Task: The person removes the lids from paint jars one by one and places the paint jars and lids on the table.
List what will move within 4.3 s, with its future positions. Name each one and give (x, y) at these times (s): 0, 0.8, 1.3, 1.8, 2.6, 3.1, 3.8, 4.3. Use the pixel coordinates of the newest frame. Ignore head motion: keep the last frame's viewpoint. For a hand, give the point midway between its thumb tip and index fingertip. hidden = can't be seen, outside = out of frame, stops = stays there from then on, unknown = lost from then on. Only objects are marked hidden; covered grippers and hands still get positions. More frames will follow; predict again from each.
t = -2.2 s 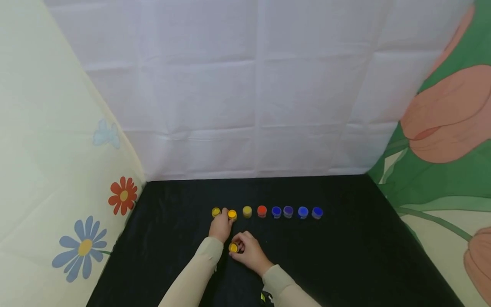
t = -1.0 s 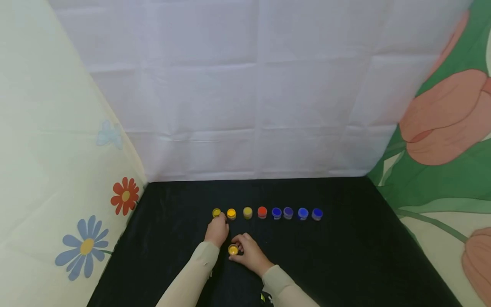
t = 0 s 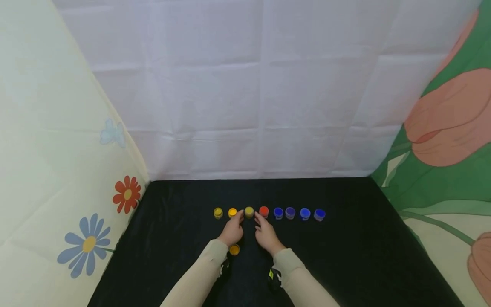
ochre paint jar: (249, 213) (249, 222) stops
ochre jar lid: (249, 211) (249, 219) stops

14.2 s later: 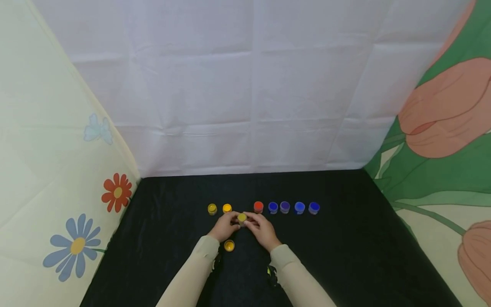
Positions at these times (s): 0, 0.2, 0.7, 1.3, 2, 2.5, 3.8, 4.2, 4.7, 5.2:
ochre paint jar: (242, 221) (242, 221) (242, 221) (241, 222) (242, 218) (243, 213) (243, 210) stops
ochre jar lid: (242, 217) (242, 217) (242, 217) (244, 216) (254, 227) (246, 240) (243, 247) stops
left hand: (252, 223) (252, 223) (252, 223) (254, 223) (254, 218) (253, 212) (253, 211) (262, 219) stops
right hand: (254, 218) (254, 218) (253, 219) (255, 216) (263, 228) (254, 241) (254, 243) (269, 225) (274, 218) (273, 217)

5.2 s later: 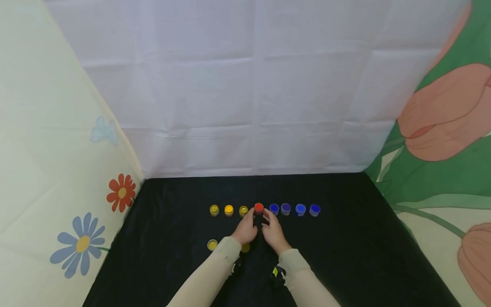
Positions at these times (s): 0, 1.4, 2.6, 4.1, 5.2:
red paint jar: (259, 209) (258, 223) stops

